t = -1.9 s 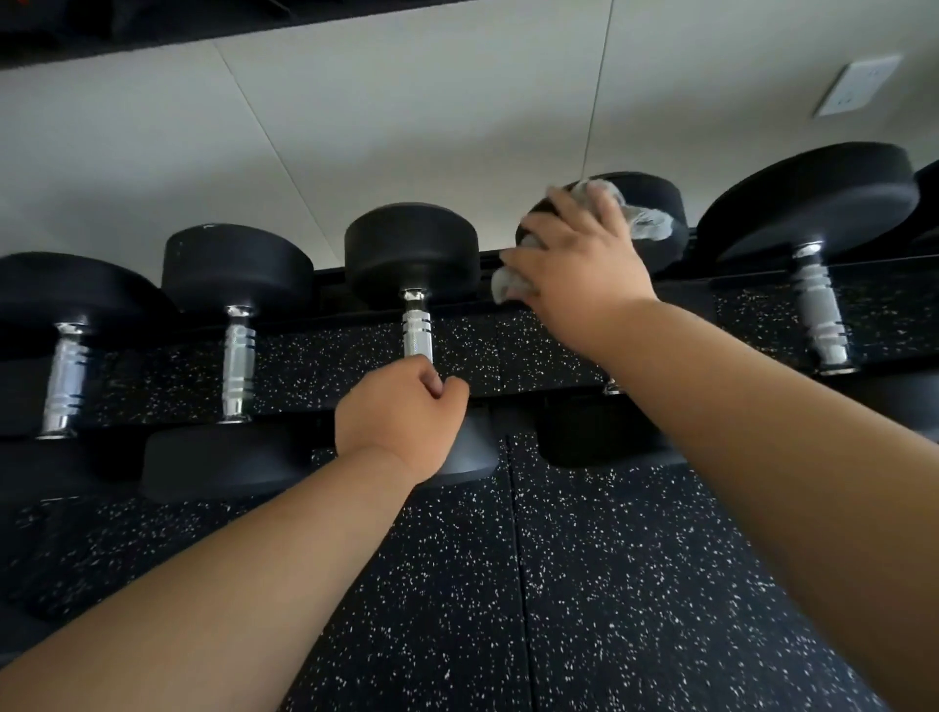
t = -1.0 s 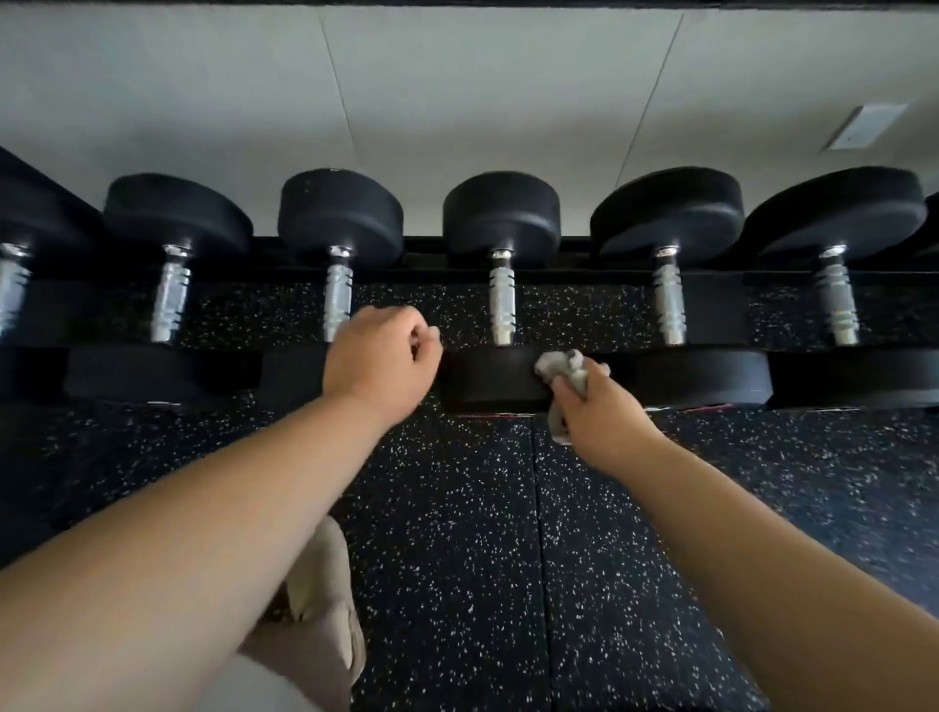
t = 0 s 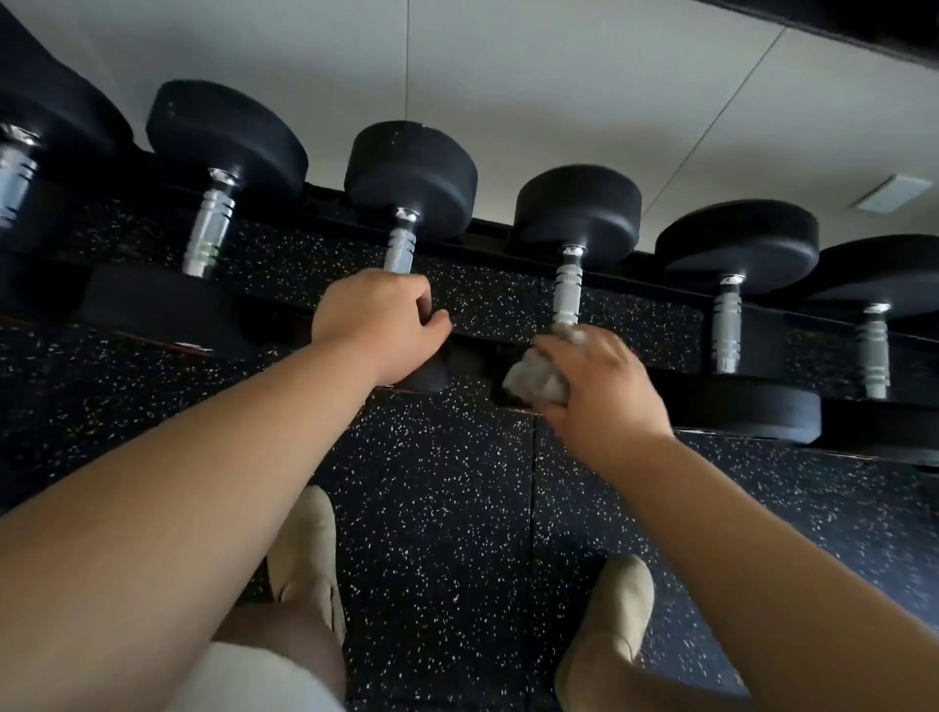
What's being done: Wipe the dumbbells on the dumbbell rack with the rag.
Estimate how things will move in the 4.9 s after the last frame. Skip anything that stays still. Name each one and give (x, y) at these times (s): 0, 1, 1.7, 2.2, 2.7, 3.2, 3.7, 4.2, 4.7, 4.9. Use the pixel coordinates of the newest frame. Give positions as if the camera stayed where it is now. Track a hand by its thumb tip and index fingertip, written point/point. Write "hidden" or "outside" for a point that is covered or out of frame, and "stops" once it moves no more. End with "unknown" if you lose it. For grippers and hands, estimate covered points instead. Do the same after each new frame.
grey rag: (538, 373) (570, 355) (566, 364) (611, 286) (551, 298) (555, 288) (658, 244) (506, 219) (543, 206) (564, 208)
left hand: (446, 311)/(420, 319) (444, 310)/(425, 318) (438, 308)/(423, 317) (438, 309)/(423, 318) (444, 314)/(424, 321) (443, 313)/(422, 322) (445, 303)/(425, 301) (438, 304)/(422, 288) (437, 305)/(422, 301) (439, 306)/(422, 303)
right hand: (542, 391)/(544, 339) (570, 370)/(556, 339) (564, 374)/(570, 320) (633, 269)/(615, 287) (548, 282)/(555, 304) (548, 269)/(553, 297) (648, 240)/(664, 238) (521, 238)/(515, 191) (552, 189)/(532, 171) (567, 214)/(572, 153)

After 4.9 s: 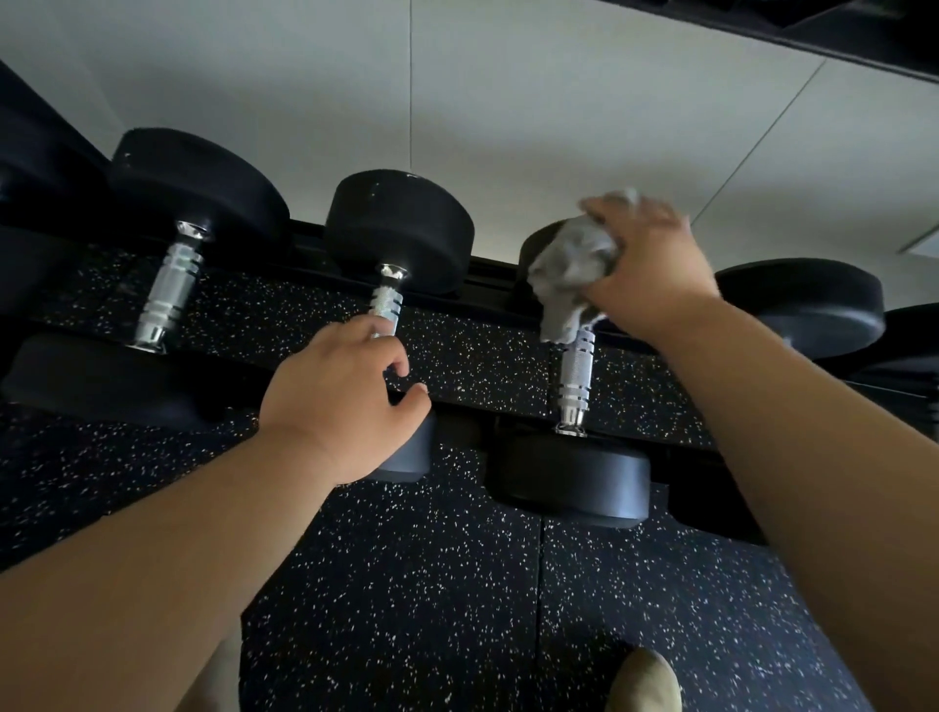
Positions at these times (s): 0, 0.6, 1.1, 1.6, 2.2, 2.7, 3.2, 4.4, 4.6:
grey rag: (572, 267) (569, 262) (504, 282) (599, 270) (589, 259) (406, 431) (244, 428) (236, 415) (390, 423)
left hand: (421, 384)/(404, 377) (421, 383)/(402, 379) (420, 382)/(400, 382) (423, 382)/(403, 382) (419, 380)/(401, 380) (284, 354)/(280, 332) (190, 318)/(176, 311) (197, 315)/(170, 321) (193, 314)/(166, 325)
right hand: (576, 275)/(582, 205) (548, 295)/(576, 211) (509, 296)/(506, 263) (556, 288)/(624, 203) (562, 245)/(606, 216) (378, 427)/(395, 426) (192, 444)/(272, 389) (186, 436)/(270, 413) (372, 421)/(382, 396)

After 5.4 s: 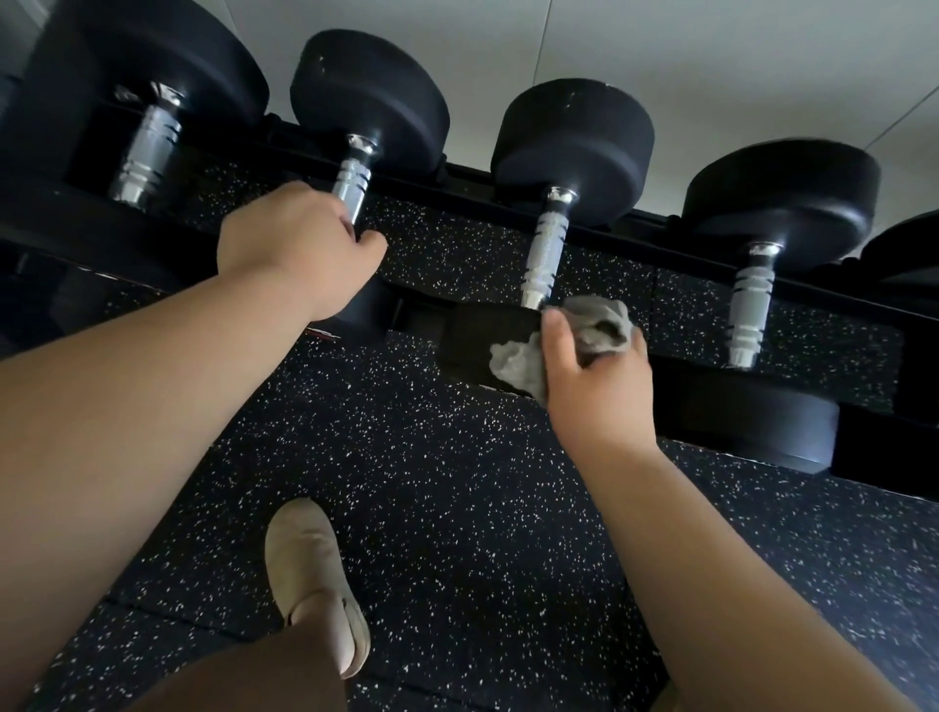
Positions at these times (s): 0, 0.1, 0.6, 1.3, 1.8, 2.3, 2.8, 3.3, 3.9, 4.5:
grey rag: (572, 338) (507, 326) (503, 365) (468, 335) (525, 241) (546, 246) (537, 257) (606, 83) (592, 125) (590, 121)
left hand: (372, 230)/(345, 246) (375, 229)/(346, 239) (375, 227)/(346, 237) (378, 227)/(350, 241) (375, 227)/(351, 246) (375, 228)/(350, 248) (374, 225)/(348, 248) (358, 194)/(320, 179) (342, 201)/(326, 220) (345, 201)/(327, 213)
right hand: (551, 313)/(560, 325) (487, 320)/(512, 309) (472, 356)/(530, 284) (447, 311)/(476, 283) (504, 264)/(559, 261) (533, 252)/(555, 264) (527, 270)/(538, 284) (607, 64)/(661, 49) (634, 57)/(643, 94) (608, 53)/(644, 8)

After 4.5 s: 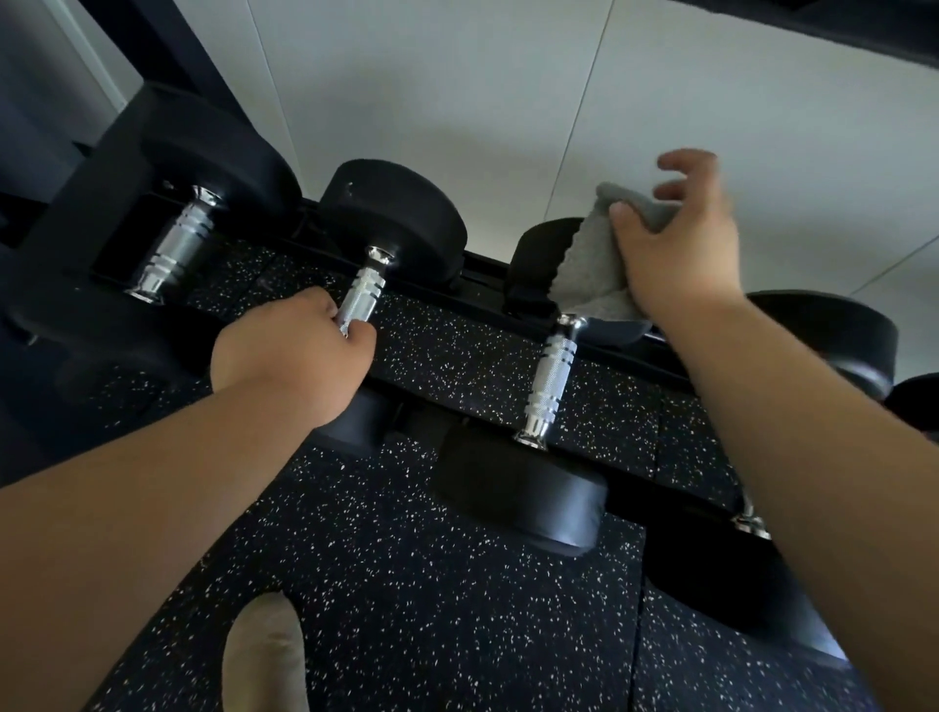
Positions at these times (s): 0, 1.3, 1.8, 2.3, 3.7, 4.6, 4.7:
grey rag: (602, 257) (532, 279) (616, 293) (621, 296) (259, 400) (223, 317) (231, 317)
left hand: (354, 314)/(336, 320) (352, 314)/(339, 323) (350, 316)/(341, 317) (356, 310)/(341, 322) (183, 242)/(177, 252) (183, 276)/(165, 291) (184, 276)/(166, 292)
right hand: (621, 203)/(657, 166) (532, 244)/(515, 237) (608, 251)/(631, 232) (675, 257)/(634, 277) (255, 345)/(274, 351) (202, 321)/(232, 329) (194, 335)/(226, 340)

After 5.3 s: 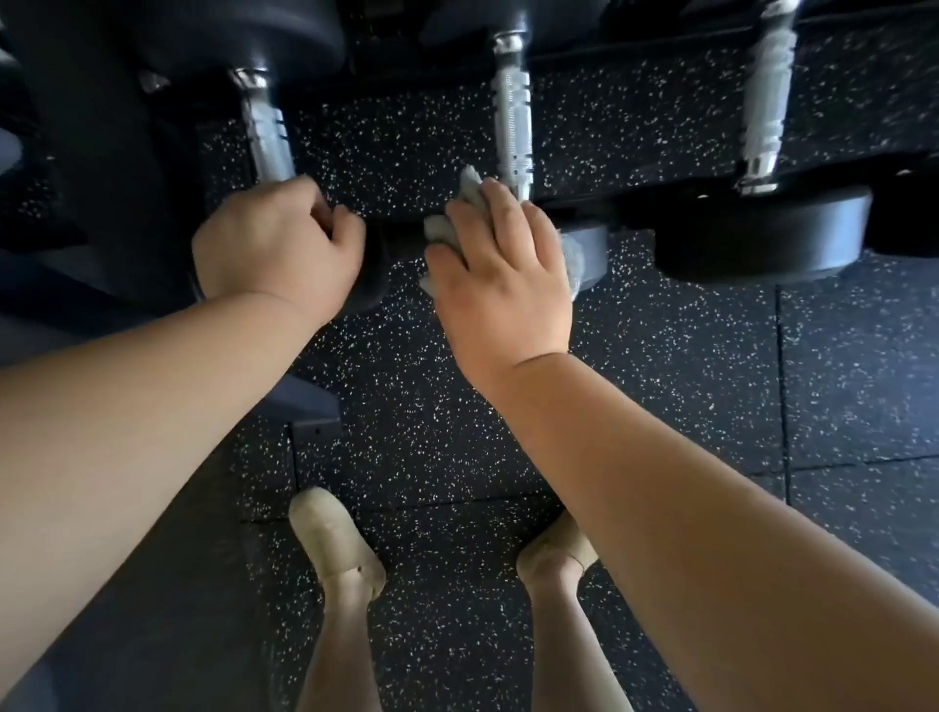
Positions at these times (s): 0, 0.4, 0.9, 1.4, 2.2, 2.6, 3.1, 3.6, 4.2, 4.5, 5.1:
grey rag: (455, 228) (517, 239) (578, 267) (509, 237) (530, 125) (502, 146) (564, 28) outside (431, 3) outside outside
left hand: (341, 200)/(320, 225) (335, 204)/(321, 231) (332, 207)/(323, 231) (333, 206)/(321, 235) (338, 215)/(323, 245) (338, 214)/(324, 245) (338, 212)/(320, 242) (343, 212)/(319, 239) stops
right hand: (443, 255)/(449, 249) (485, 226)/(551, 191) (591, 186)/(580, 205) (498, 172)/(549, 172) (564, 63)/(563, 109) (479, 125)/(529, 132) outside/(594, 34) outside outside outside outside

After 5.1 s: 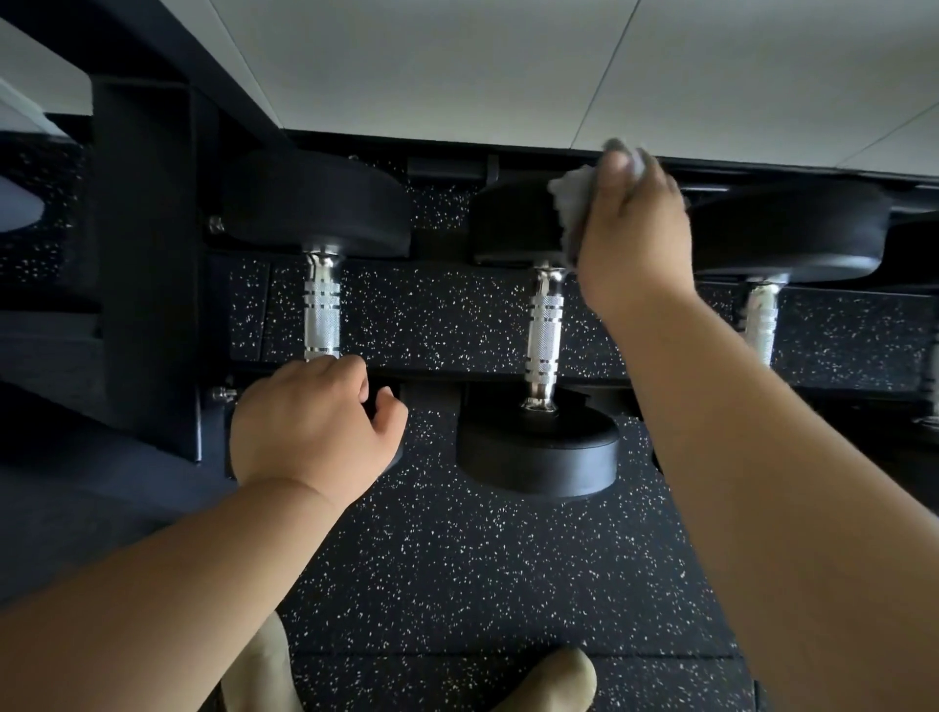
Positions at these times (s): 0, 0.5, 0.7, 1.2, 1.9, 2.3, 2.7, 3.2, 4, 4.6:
grey rag: (580, 203) (532, 211) (551, 191) (274, 367) (257, 428) (300, 421) (277, 424) (270, 430) (243, 216) (245, 185)
left hand: (381, 395)/(352, 410) (384, 387)/(350, 406) (387, 379)/(358, 397) outside outside outside outside outside outside outside
right hand: (624, 148)/(599, 159) (500, 224)/(579, 146) (552, 223)/(550, 196) (270, 402)/(303, 400) (225, 480)/(254, 408) (331, 379)/(347, 393) (219, 466)/(325, 413) (304, 407)/(321, 406) (251, 210)/(287, 140) (241, 176)/(305, 142)

